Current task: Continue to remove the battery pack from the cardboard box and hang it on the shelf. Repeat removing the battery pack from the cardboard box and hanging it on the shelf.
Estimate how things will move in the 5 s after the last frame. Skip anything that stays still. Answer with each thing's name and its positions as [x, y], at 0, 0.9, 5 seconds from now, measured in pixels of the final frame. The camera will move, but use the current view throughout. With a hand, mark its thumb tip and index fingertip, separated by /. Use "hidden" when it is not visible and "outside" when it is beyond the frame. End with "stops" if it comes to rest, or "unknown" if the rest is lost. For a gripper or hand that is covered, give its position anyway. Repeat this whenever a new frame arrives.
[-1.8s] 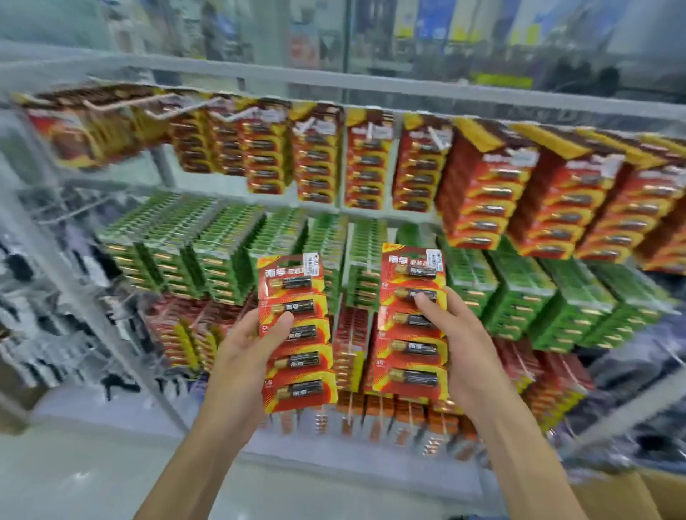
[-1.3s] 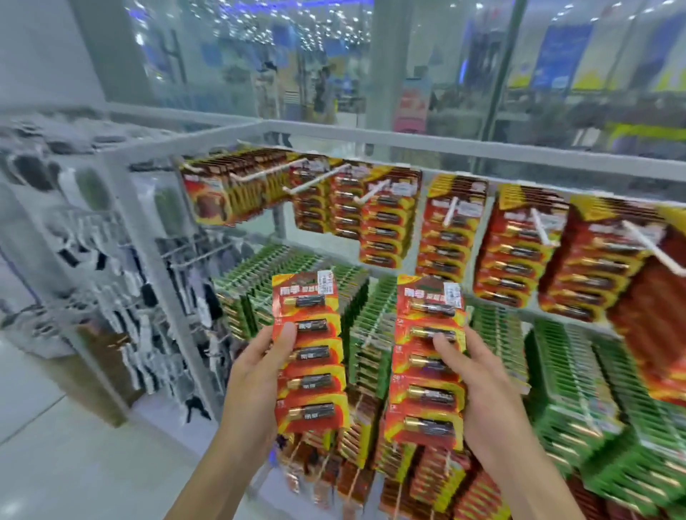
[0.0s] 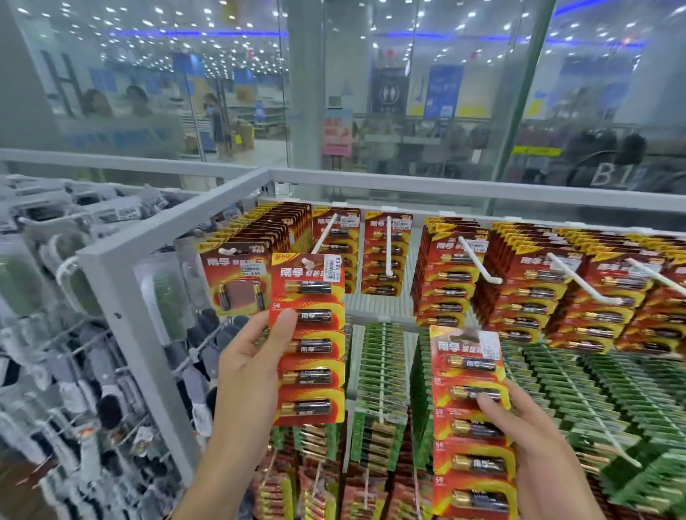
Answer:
red and yellow battery pack: [308, 338] [333, 258] hidden
red and yellow battery pack: [472, 427] [505, 371] hidden
left hand: [290, 315]/[306, 311] [323, 246]/[327, 254] outside
right hand: [475, 389]/[475, 372] [531, 341]/[512, 303] unknown

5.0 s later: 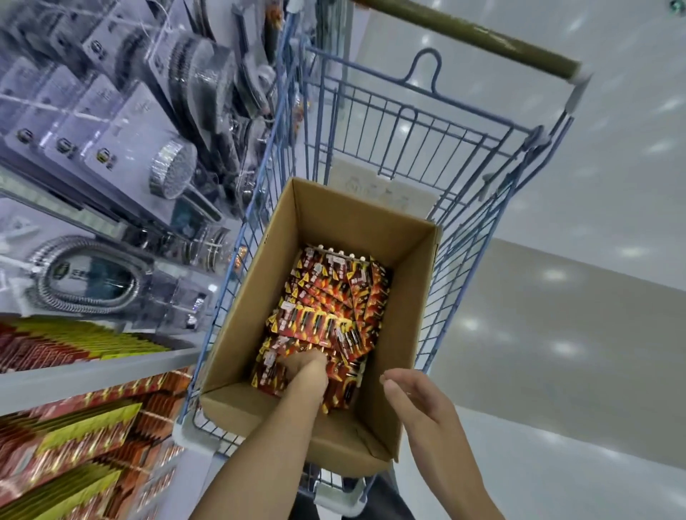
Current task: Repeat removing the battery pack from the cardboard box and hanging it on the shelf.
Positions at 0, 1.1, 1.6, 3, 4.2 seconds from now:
red and yellow battery pack: [292, 365] [232, 411] [158, 475] hidden hidden
red and yellow battery pack: hidden [299, 324] [320, 354] hidden hidden
left hand: [315, 349]/[301, 360] [234, 407]/[229, 385] [158, 488]/[150, 431] unknown
right hand: [386, 377]/[379, 375] [295, 326]/[306, 309] [331, 359]/[323, 332] unknown

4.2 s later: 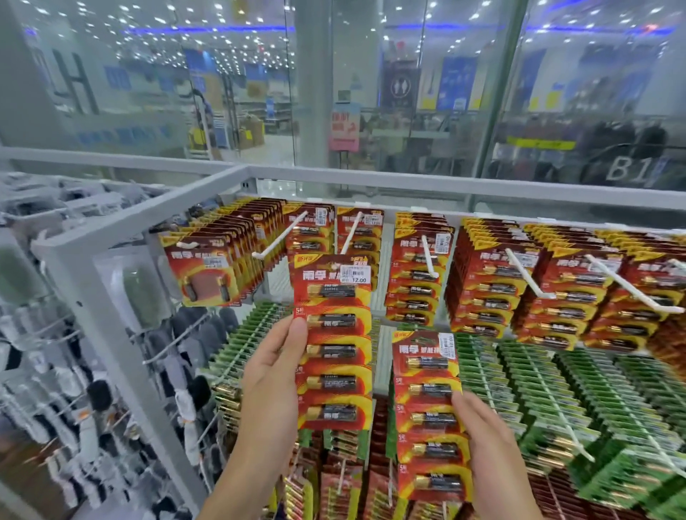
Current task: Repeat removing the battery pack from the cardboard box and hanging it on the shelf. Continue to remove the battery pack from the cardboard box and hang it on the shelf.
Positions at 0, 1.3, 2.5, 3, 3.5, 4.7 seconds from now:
red and yellow battery pack: [333, 341] [353, 269] [355, 252] hidden hidden hidden
red and yellow battery pack: [431, 416] [531, 382] [489, 295] hidden hidden hidden
left hand: [303, 324]/[328, 323] [333, 255]/[345, 256] [352, 342]/[362, 343] unknown
right hand: [447, 385]/[440, 379] [567, 356]/[535, 353] [548, 415]/[536, 412] outside unknown

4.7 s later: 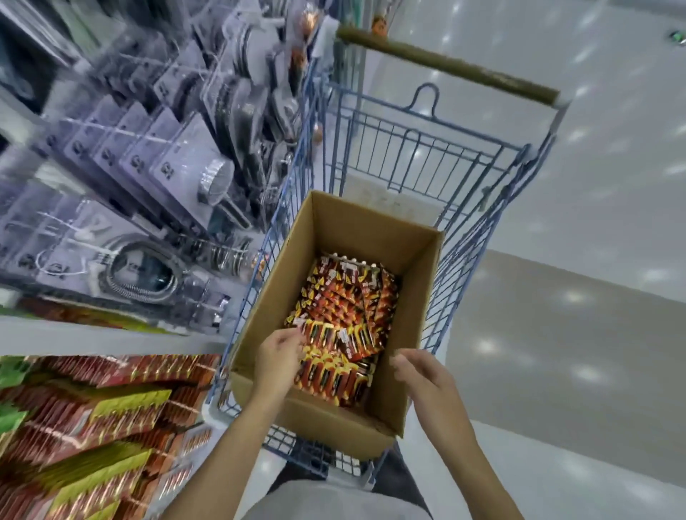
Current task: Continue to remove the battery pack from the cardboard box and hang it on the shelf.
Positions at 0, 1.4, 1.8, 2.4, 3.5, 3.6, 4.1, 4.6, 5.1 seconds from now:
red and yellow battery pack: hidden [314, 354] [295, 348] [218, 393] outside outside hidden hidden hidden
red and yellow battery pack: hidden hidden hidden [314, 339] [268, 507] outside hidden hidden hidden
left hand: [298, 336]/[304, 335] [317, 352]/[305, 360] [301, 355]/[290, 335] [221, 402]/[210, 378] outside outside unknown
right hand: [396, 354]/[390, 352] [398, 331]/[393, 334] [340, 321]/[340, 318] [316, 364]/[320, 329] [304, 473]/[264, 459] outside unknown

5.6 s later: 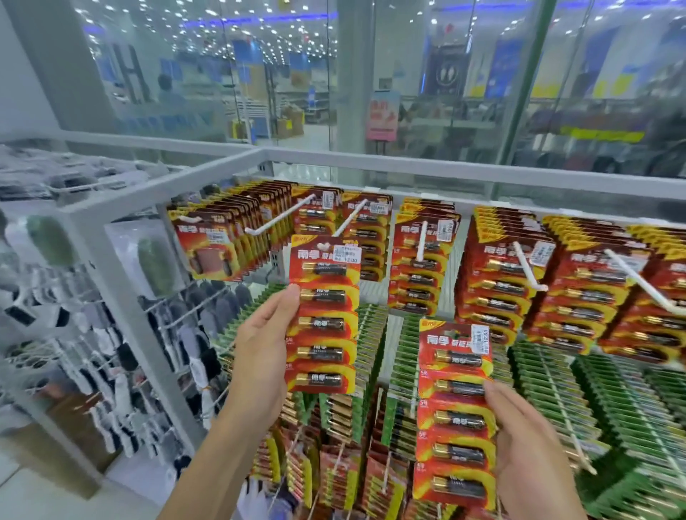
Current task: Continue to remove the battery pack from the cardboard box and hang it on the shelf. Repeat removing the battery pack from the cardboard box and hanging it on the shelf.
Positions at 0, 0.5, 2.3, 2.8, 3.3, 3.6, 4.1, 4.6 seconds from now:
red and yellow battery pack: [323, 315] [353, 251] [356, 238] hidden hidden hidden hidden hidden
red and yellow battery pack: [456, 414] [463, 385] [413, 265] hidden hidden hidden hidden hidden
left hand: [292, 293]/[314, 292] [334, 236]/[343, 239] [329, 314]/[340, 310] unknown
right hand: [480, 380]/[463, 372] [495, 353]/[466, 346] [457, 338]/[453, 329] outside unknown

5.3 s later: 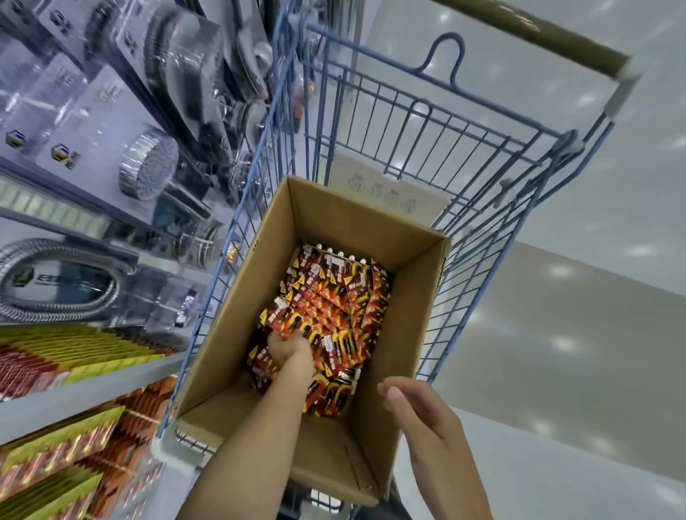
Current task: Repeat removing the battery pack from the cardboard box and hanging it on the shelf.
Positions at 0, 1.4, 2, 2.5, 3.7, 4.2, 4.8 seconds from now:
red and yellow battery pack: [295, 327] [178, 470] outside hidden hidden hidden hidden
red and yellow battery pack: hidden [307, 363] outside hidden hidden hidden hidden
left hand: [301, 332]/[284, 333] [160, 456]/[179, 428] outside unknown
right hand: [391, 385]/[378, 382] [298, 354]/[305, 346] outside unknown

